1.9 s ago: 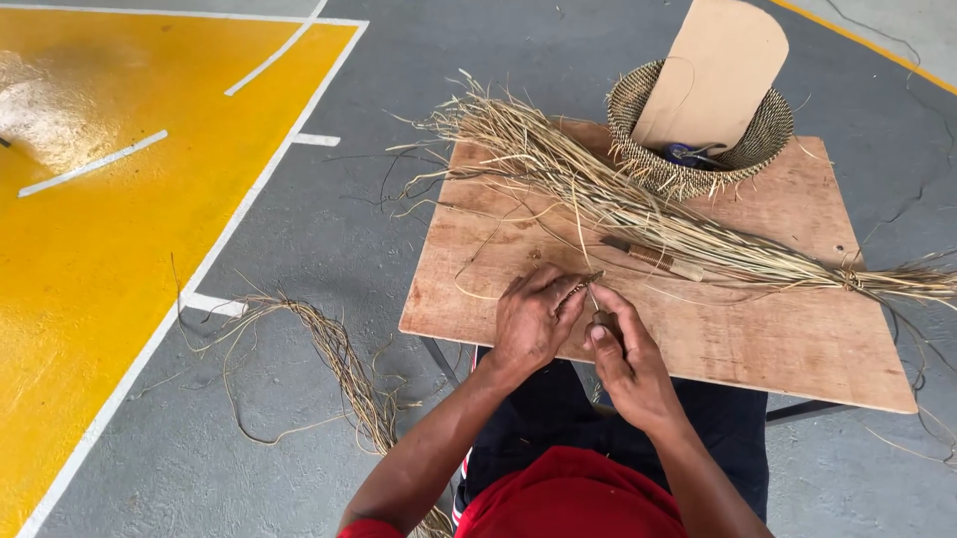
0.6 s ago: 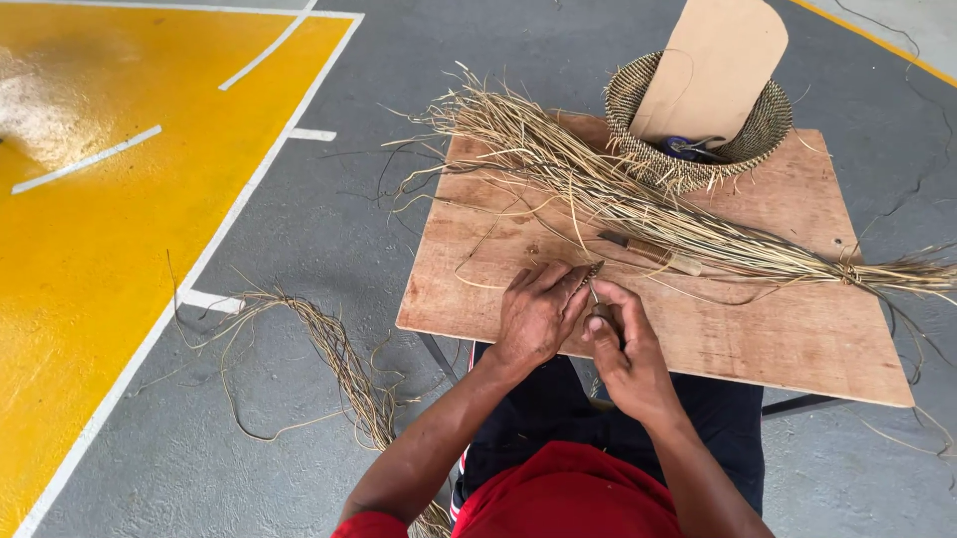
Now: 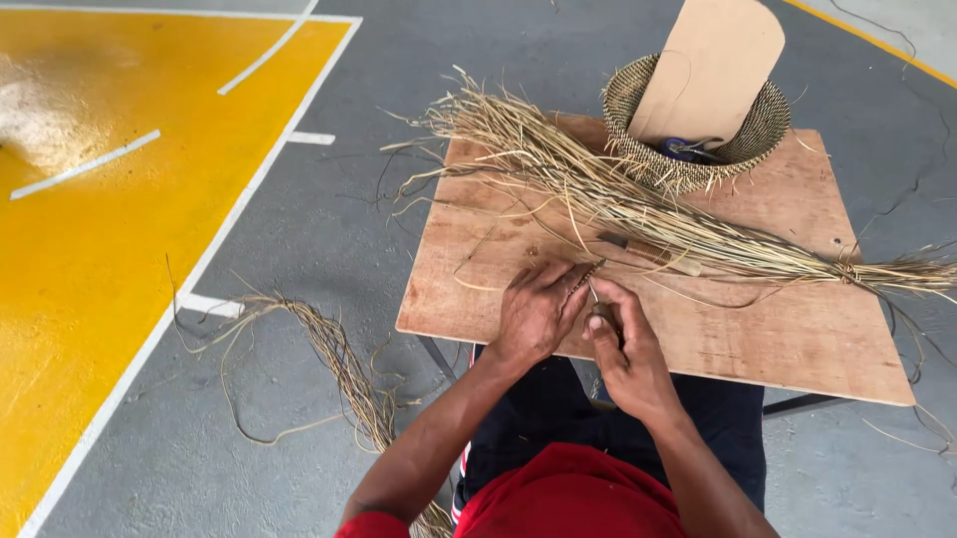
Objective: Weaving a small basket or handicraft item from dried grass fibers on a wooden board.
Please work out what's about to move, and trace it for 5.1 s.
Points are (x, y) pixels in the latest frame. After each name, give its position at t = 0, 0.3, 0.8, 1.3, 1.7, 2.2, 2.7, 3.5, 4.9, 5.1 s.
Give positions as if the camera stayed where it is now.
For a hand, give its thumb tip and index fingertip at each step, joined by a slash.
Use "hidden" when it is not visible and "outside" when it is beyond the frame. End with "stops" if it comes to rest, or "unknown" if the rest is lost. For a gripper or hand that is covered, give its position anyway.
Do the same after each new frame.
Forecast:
small woven grass disc with trailing strands: (580, 279) (580, 276) (579, 277) (581, 276) (580, 276) (579, 278) (566, 284) (567, 288) (584, 300) (580, 281)
left hand: (587, 290)/(586, 265) (585, 286)/(584, 263) (587, 286)/(584, 263) (585, 288)/(583, 261) (589, 287)/(588, 261) (585, 286)/(585, 259) (564, 270)/(550, 251) (566, 295)/(557, 273) (580, 314)/(582, 292) (568, 287)/(568, 266)
right hand: (594, 321)/(594, 283) (595, 323)/(592, 278) (597, 315)/(594, 277) (587, 323)/(591, 285) (597, 315)/(594, 281) (586, 317)/(591, 280) (586, 320)/(584, 279) (578, 334)/(575, 295) (595, 336)/(590, 310) (602, 331)/(599, 295)

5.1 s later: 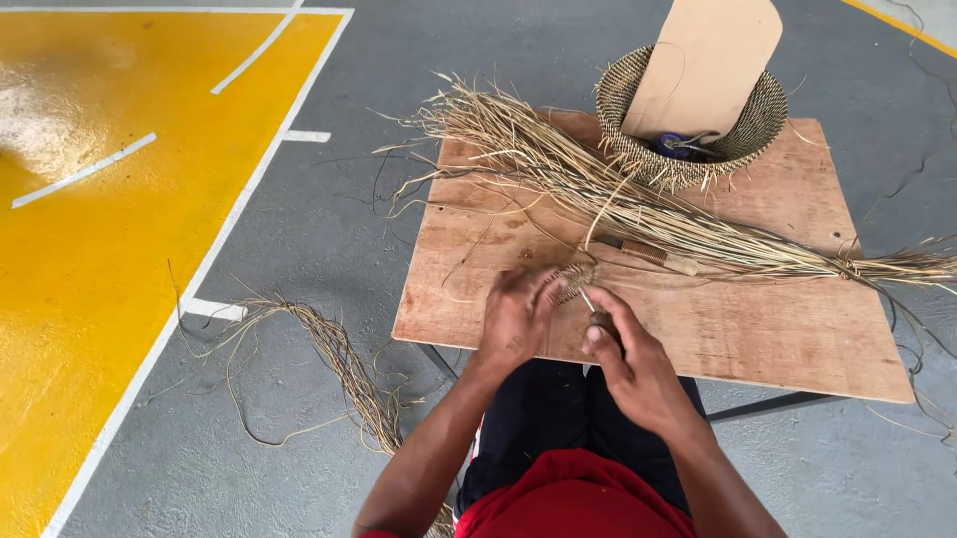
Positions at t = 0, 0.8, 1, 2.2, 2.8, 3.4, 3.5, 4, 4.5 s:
small woven grass disc with trailing strands: (571, 281) (575, 291) (569, 299) (590, 273) (594, 285) (588, 305) (586, 309) (596, 324) (595, 323)
awl with wooden handle: (600, 318) (625, 304) (621, 317) (646, 301) (643, 332) (649, 304) (649, 305) (647, 308) (638, 302)
left hand: (559, 287)/(560, 266) (565, 284)/(580, 274) (554, 284)/(572, 280) (570, 265)/(556, 233) (582, 293)/(578, 280) (587, 316)/(583, 299) (586, 316)/(584, 299) (595, 326)/(596, 310) (592, 328)/(594, 310)
right hand: (594, 331)/(591, 294) (594, 300)/(596, 283) (590, 303)/(588, 286) (612, 283)/(621, 282) (608, 314)/(602, 299) (611, 296)/(614, 278) (612, 298)/(611, 284) (612, 290)/(618, 273) (599, 297)/(605, 277)

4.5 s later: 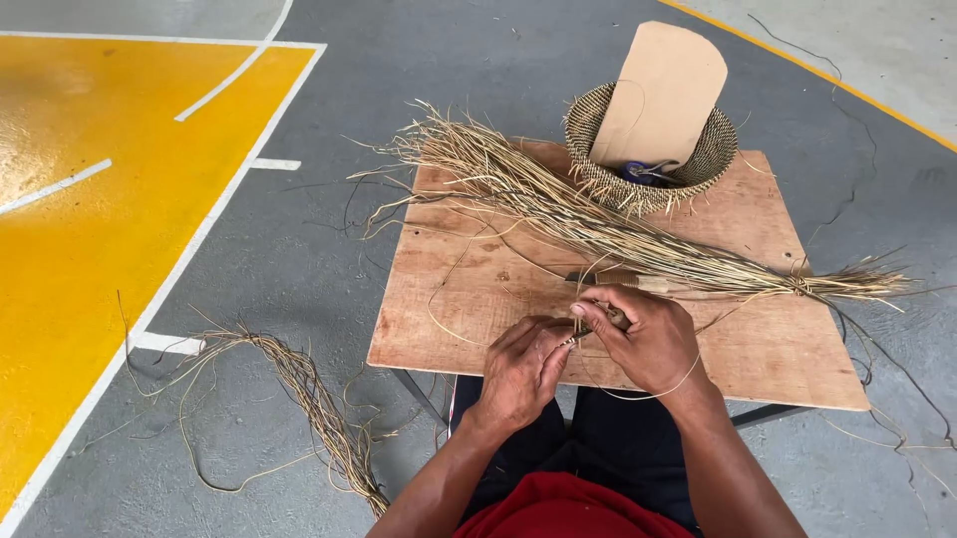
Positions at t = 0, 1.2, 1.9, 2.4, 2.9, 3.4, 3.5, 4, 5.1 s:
small woven grass disc with trailing strands: (573, 339) (547, 294) (534, 297) (532, 299) (542, 290) (540, 287) (538, 296) (545, 293) (546, 305)
awl with wooden handle: (613, 318) (601, 314) (586, 312) (575, 311) (593, 280) (606, 278) (579, 315) (612, 318) (637, 271)
left hand: (569, 345)/(571, 327) (521, 308)/(530, 281) (525, 283)/(536, 277) (529, 278)/(537, 265) (533, 287)/(541, 274) (528, 286)/(552, 265) (531, 289)/(550, 268) (534, 291)/(555, 269) (538, 283)/(545, 264)
right hand: (576, 314)/(581, 295) (566, 305)/(569, 287) (556, 306)/(555, 292) (546, 296)/(551, 281) (559, 277)/(560, 272) (569, 268)/(571, 265) (552, 293)/(556, 276) (583, 294)/(587, 291) (596, 240)/(598, 231)

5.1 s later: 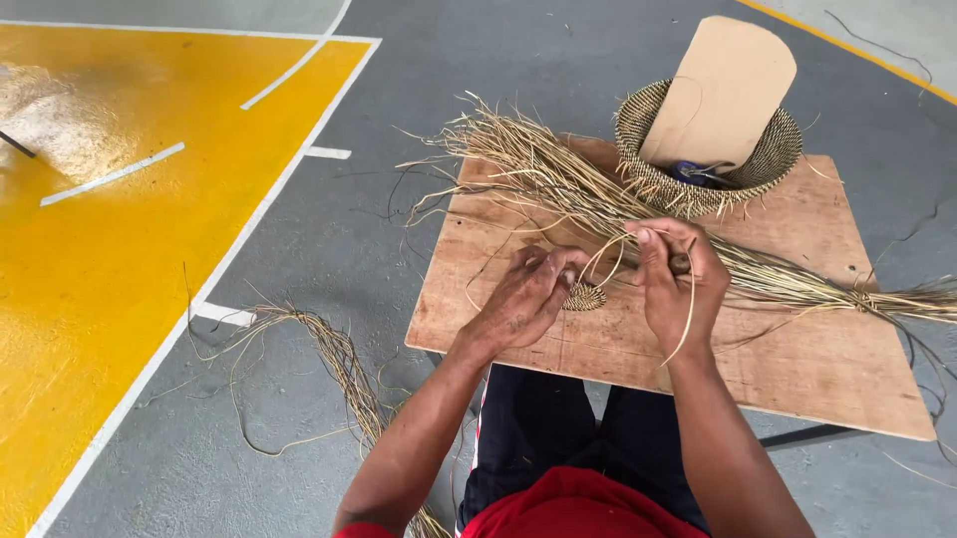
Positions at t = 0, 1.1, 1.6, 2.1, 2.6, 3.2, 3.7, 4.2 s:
awl with wooden handle: (679, 263) (647, 264) (640, 271) (626, 274) (619, 278) (614, 278) (617, 291) (620, 260)
left hand: (574, 273)/(582, 254) (568, 282)/(577, 259) (569, 286)/(579, 266) (568, 288)/(576, 270) (570, 290)/(571, 270) (568, 293)/(575, 276) (566, 278)/(573, 266) (564, 279)/(577, 265)
right hand: (637, 231)/(639, 222) (609, 251)/(612, 246) (601, 261)/(602, 257) (591, 270)/(593, 275) (582, 278)/(582, 277) (582, 279)/(583, 285) (584, 282)/(586, 269) (587, 256)/(588, 251)

